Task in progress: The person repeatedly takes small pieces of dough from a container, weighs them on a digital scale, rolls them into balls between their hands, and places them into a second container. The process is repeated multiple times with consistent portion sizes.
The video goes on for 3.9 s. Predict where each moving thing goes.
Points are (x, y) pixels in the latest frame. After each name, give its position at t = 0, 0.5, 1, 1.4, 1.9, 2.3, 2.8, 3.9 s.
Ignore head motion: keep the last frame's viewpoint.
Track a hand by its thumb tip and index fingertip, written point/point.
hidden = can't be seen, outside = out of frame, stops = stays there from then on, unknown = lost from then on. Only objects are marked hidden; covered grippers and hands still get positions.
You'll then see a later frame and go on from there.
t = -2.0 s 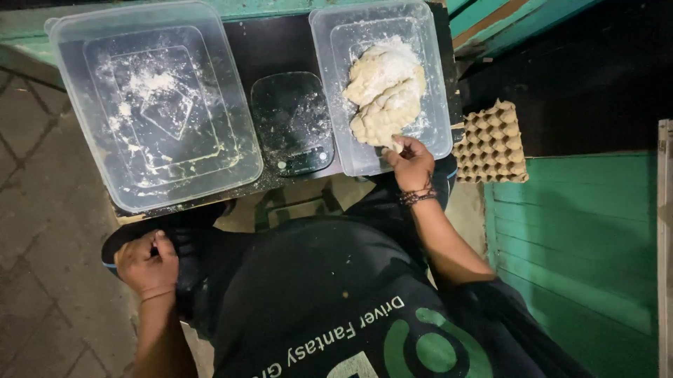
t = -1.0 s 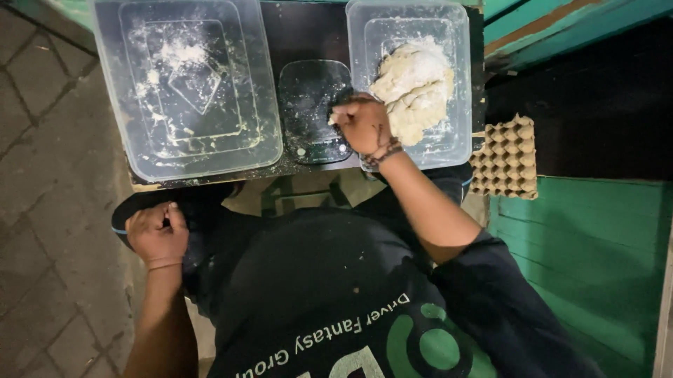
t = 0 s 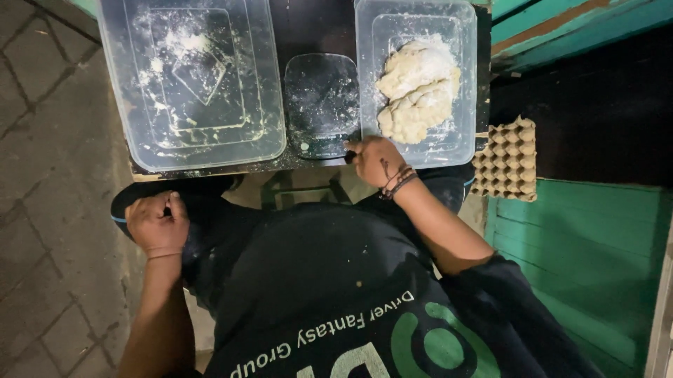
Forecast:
small dough piece: (342, 117) (349, 129) (347, 122) (347, 108) (341, 107) (340, 106) (340, 104) (335, 110)
right hand: (354, 162)/(349, 152) (353, 133)/(346, 122) (349, 122)/(347, 112) (348, 108)/(348, 100) (345, 104)/(345, 97) (342, 105)/(342, 99) (343, 105)/(342, 98) (374, 111)/(375, 112)

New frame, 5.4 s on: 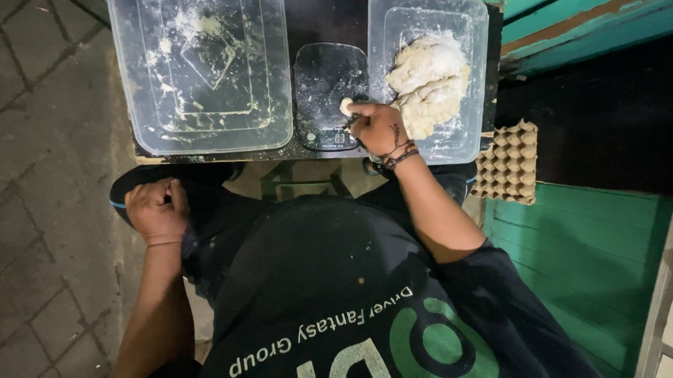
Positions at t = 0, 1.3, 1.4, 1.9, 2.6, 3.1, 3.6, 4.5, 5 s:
small dough piece: (346, 106) (344, 94) (344, 94) (344, 94) (344, 94) (343, 88) hidden hidden hidden
left hand: (172, 180)/(176, 187) (174, 178)/(176, 187) (174, 178)/(176, 185) (173, 180)/(177, 188) (167, 187)/(171, 191) (235, 166)/(237, 165) (270, 89)/(316, 75) (367, 193)/(378, 99) (400, 226)/(410, 133)
right hand: (356, 129)/(344, 112) (403, 109)/(401, 107) (409, 108)/(408, 109) (415, 108)/(417, 109) (384, 102)/(384, 98) (339, 92)/(338, 84) (309, 145)/(305, 139) (350, 145)/(319, 109) (419, 109)/(348, 125)

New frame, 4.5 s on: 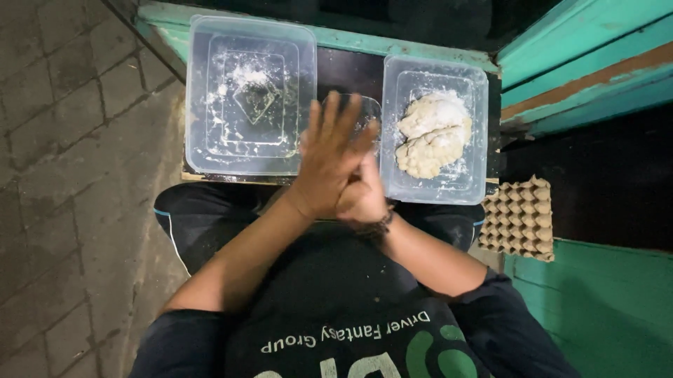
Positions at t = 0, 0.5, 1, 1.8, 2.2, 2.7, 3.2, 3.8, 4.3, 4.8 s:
left hand: (369, 197)/(380, 120) (397, 234)/(407, 153) (378, 190)/(378, 119) (399, 228)/(412, 155) (397, 221)/(409, 152) (378, 188)/(376, 119) (385, 216)/(393, 142) (386, 194)/(382, 126) (385, 193)/(382, 126) (391, 212)/(397, 142)
right hand: (357, 155)/(336, 129) (409, 127)/(354, 132) (399, 143)/(350, 144) (406, 127)/(365, 118) (404, 133)/(365, 121) (403, 138)/(367, 124) (389, 139)/(324, 129) (398, 214)/(404, 143) (406, 137)/(359, 131) (372, 124)/(326, 128)

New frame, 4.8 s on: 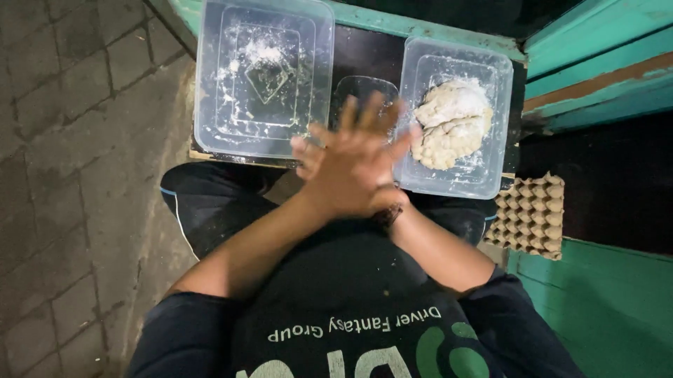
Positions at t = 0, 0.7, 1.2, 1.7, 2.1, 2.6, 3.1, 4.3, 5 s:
small dough piece: hidden hidden hidden hidden hidden hidden (355, 149) hidden (316, 146)
left hand: (408, 201)/(421, 127) (402, 180)/(406, 105) (409, 204)/(414, 132) (397, 169)/(399, 100) (391, 175)/(386, 102) (377, 162)/(356, 87) (357, 159)/(356, 145) (314, 151)/(313, 147) (316, 153)/(316, 140)
right hand: (396, 106)/(346, 107) (406, 184)/(408, 114) (439, 151)/(434, 101) (423, 159)/(414, 117) (365, 144)/(351, 97) (344, 152)/(328, 111) (377, 124)/(338, 115) (407, 164)/(390, 163) (444, 174)/(453, 174)

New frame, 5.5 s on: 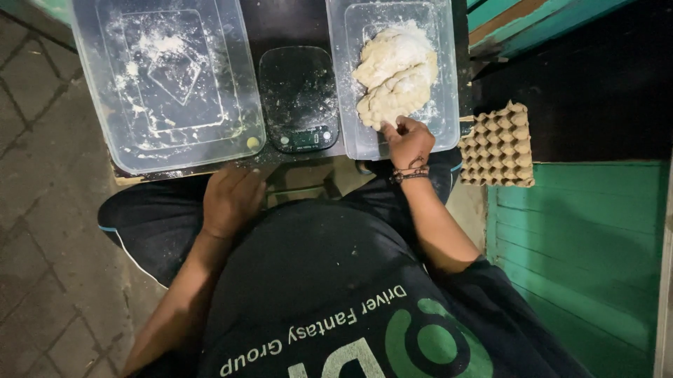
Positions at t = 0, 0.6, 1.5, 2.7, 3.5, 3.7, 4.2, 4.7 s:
small dough piece: hidden hidden (386, 136) (313, 106) (304, 108) stops
left hand: (263, 182)/(259, 175) (239, 191)/(235, 184) (181, 208)/(177, 204) stops
right hand: (383, 124)/(399, 120) (384, 132)/(394, 117) (383, 125)/(389, 121) (316, 109)/(306, 100) (347, 100)/(336, 95) (373, 108)/(370, 102) (404, 106)/(410, 103) (430, 103)/(432, 101)

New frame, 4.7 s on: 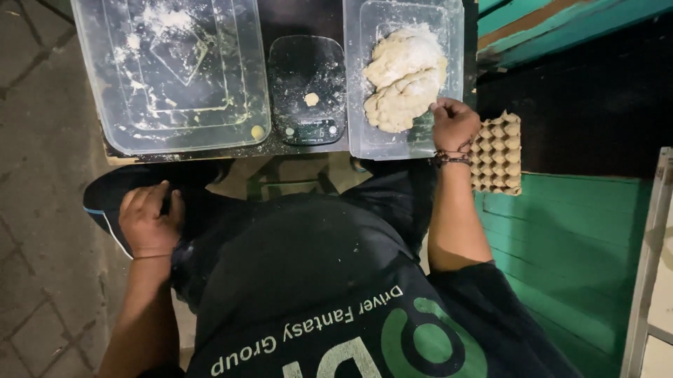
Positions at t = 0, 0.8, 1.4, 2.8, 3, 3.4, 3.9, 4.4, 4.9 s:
right hand: (436, 104)/(438, 103) (382, 89)/(376, 87) (313, 96)/(312, 96) (330, 84)/(324, 77) (337, 86)/(327, 79) (401, 60)/(390, 72) (389, 64)/(393, 77) (310, 89)/(306, 91) (318, 92)/(307, 92)

